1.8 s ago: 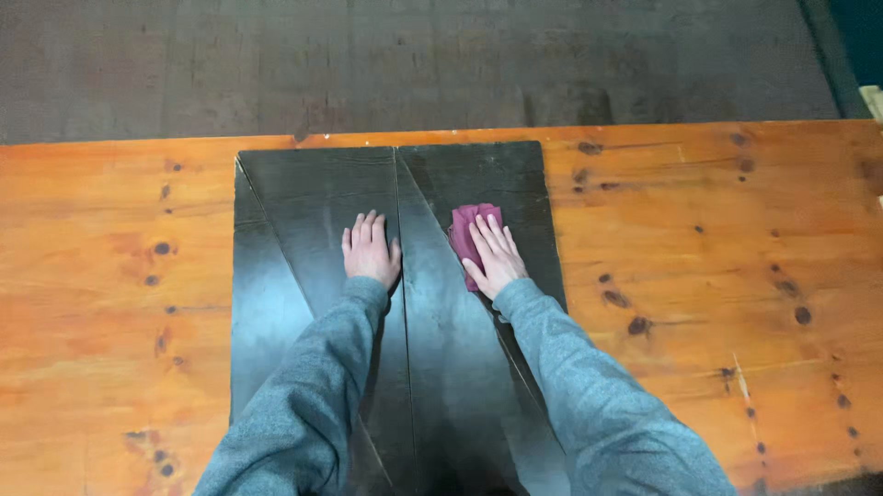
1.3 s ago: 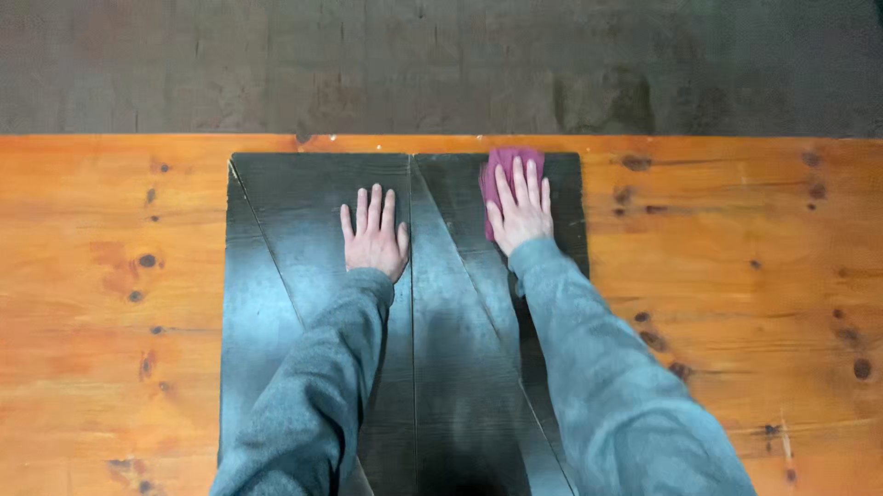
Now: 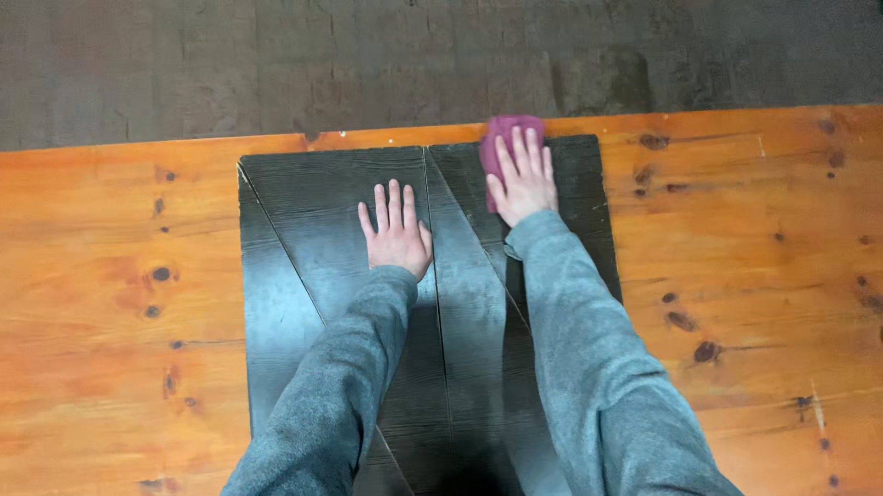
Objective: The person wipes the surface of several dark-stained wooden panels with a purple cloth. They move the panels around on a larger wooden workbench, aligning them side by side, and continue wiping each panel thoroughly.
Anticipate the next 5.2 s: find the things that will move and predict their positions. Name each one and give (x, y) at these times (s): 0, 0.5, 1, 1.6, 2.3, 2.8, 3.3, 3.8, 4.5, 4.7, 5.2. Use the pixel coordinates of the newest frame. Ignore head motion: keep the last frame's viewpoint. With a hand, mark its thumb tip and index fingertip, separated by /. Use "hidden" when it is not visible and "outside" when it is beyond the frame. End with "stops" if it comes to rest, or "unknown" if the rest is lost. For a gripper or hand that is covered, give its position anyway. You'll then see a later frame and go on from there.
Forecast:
purple cloth: (512, 157) (495, 232) (570, 154) (578, 203) (546, 192) (452, 207) (498, 306) (471, 230) (571, 223) (546, 230) (585, 279)
left hand: (422, 225)/(408, 187) (420, 225)/(406, 186) (419, 227)/(408, 187) (416, 225)/(407, 185) (414, 231)/(413, 211) (421, 282)/(400, 246) (414, 284)/(402, 244) stops
right hand: (487, 177)/(496, 136) (486, 260)/(479, 222) (545, 173)/(551, 136) (569, 230)/(562, 192) (551, 206)/(540, 173) (442, 236)/(434, 198) (507, 342)/(484, 312) (466, 266)/(454, 228) (552, 247)/(559, 209) (524, 258)/(532, 218) (569, 308)/(571, 269)

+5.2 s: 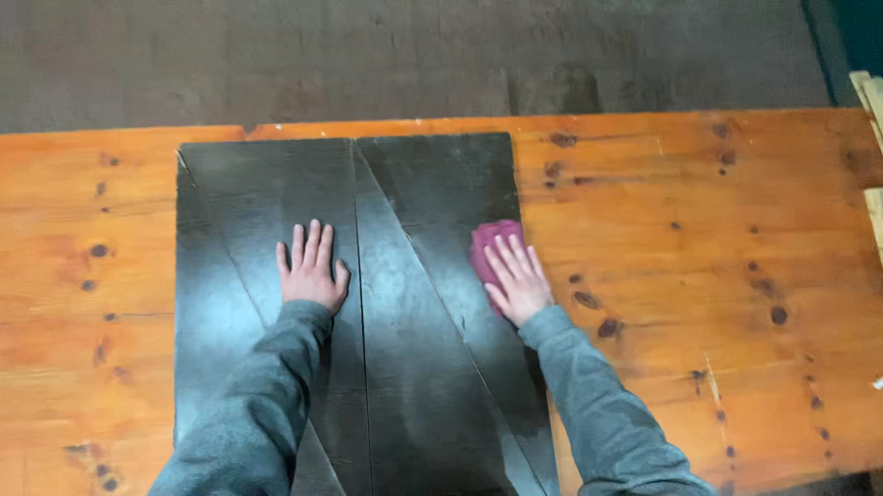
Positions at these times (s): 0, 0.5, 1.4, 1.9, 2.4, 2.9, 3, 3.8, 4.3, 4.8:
purple cloth: (497, 258) (493, 204) (389, 260) (434, 316) (390, 263) (472, 330) (486, 313) (438, 339) (485, 235) (472, 316)
left hand: (340, 265)/(330, 225) (338, 263)/(326, 226) (351, 322)/(332, 292) (346, 323)/(332, 292) stops
right hand: (484, 285)/(483, 248) (498, 235)/(481, 204) (385, 289)/(369, 260) (436, 352)/(418, 322) (388, 298)/(374, 265) (458, 359)/(457, 323) (468, 335)/(472, 299) (440, 381)/(422, 347) (471, 265)/(468, 230) (468, 354)/(456, 320)

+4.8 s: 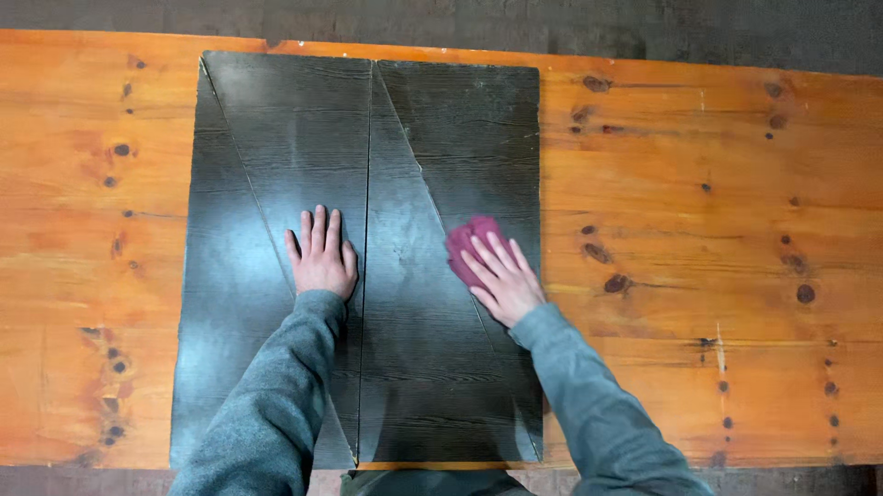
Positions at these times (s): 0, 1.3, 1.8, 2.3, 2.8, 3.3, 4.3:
purple cloth: (476, 251) (428, 225) (393, 319) (426, 233) (443, 313) (519, 234) (502, 219)
left hand: (349, 245)/(337, 211) (342, 298)/(326, 264) (335, 300)/(326, 261) (335, 300)/(328, 261) (343, 301)/(332, 263) (402, 311)/(388, 274) (398, 308)/(385, 273)
right hand: (468, 289)/(459, 252) (417, 252)/(416, 219) (387, 362)/(378, 325) (407, 262)/(414, 226) (433, 348)/(429, 312) (498, 260)/(506, 224) (489, 253)/(488, 216)

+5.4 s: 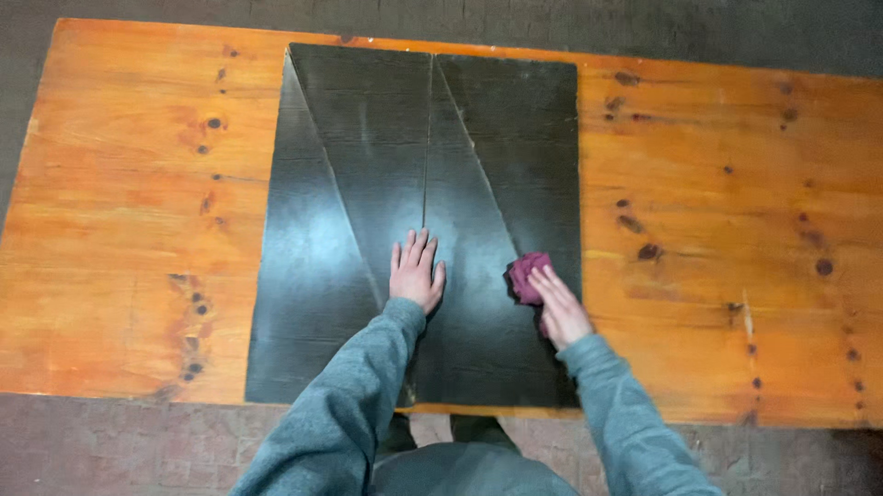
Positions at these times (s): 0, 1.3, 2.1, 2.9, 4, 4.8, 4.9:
purple cloth: (528, 277) (497, 261) (575, 287) (535, 294) (529, 312) (438, 366) (457, 365)
left hand: (443, 264)/(436, 238) (402, 303)/(393, 267) (446, 302)/(436, 266) (445, 300)/(433, 267) (417, 304)/(420, 282) (394, 329)/(378, 299) (394, 330)/(378, 299)
right hand: (546, 306)/(526, 275) (472, 282)/(490, 251) (548, 301)/(571, 270) (525, 325)/(525, 289) (533, 340)/(521, 310) (423, 406)/(418, 373) (441, 406)/(439, 371)

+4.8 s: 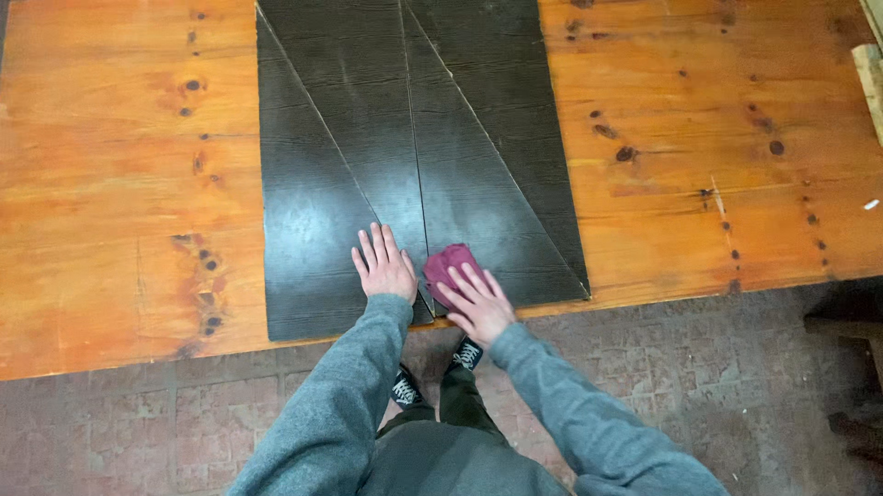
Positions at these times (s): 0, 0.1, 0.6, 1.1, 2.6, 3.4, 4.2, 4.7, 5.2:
purple cloth: (453, 276) (471, 273) (441, 238) (480, 269) (560, 174) (556, 177) (502, 240) (515, 223) (557, 210)
left hand: (405, 253)/(385, 226) (405, 253)/(385, 226) (404, 252)/(384, 226) (404, 254)/(384, 227) (464, 243)/(460, 211) (463, 243)/(459, 209) (463, 252)/(456, 218) (527, 191)/(520, 200) (560, 210)/(554, 202)
right hand: (445, 315)/(435, 284) (461, 313)/(454, 281) (421, 268)/(423, 236) (470, 305)/(462, 274) (551, 204)/(547, 169) (549, 211)/(544, 177) (517, 268)/(502, 238) (514, 232)/(507, 208) (557, 216)/(565, 203)

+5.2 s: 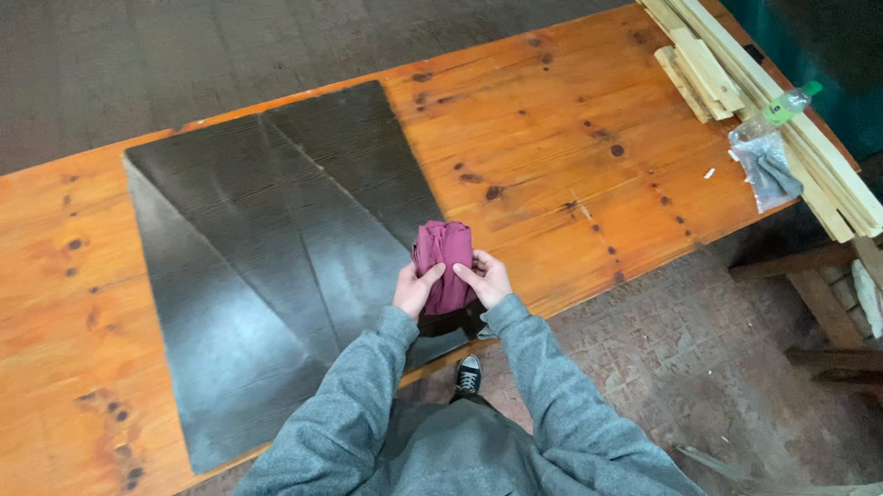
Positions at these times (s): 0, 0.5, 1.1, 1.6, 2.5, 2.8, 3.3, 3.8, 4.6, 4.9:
purple cloth: (444, 265) (514, 251) (516, 244) (526, 233) stops
dark triangular wooden panel: (221, 339) (221, 339) (221, 339) (221, 339) (221, 339) (221, 339) (221, 339) (221, 339) (232, 348) (210, 354)
left hand: (448, 262)/(444, 256) (513, 253)/(500, 247) (486, 252)/(481, 240) (430, 260)/(425, 253) (318, 288)/(300, 270) (306, 291)/(271, 265) (315, 283)/(279, 258) (310, 295)/(277, 270) (228, 352)/(202, 324) (210, 357)/(180, 333)
right hand: (452, 266)/(458, 251) (521, 246)/(533, 232) (524, 231)/(540, 221) (516, 226)/(547, 201) (379, 277)/(382, 242) (368, 277)/(371, 241) (379, 265)/(382, 228) (372, 273)/(374, 235) (236, 340)/(237, 299) (217, 347)/(223, 305)

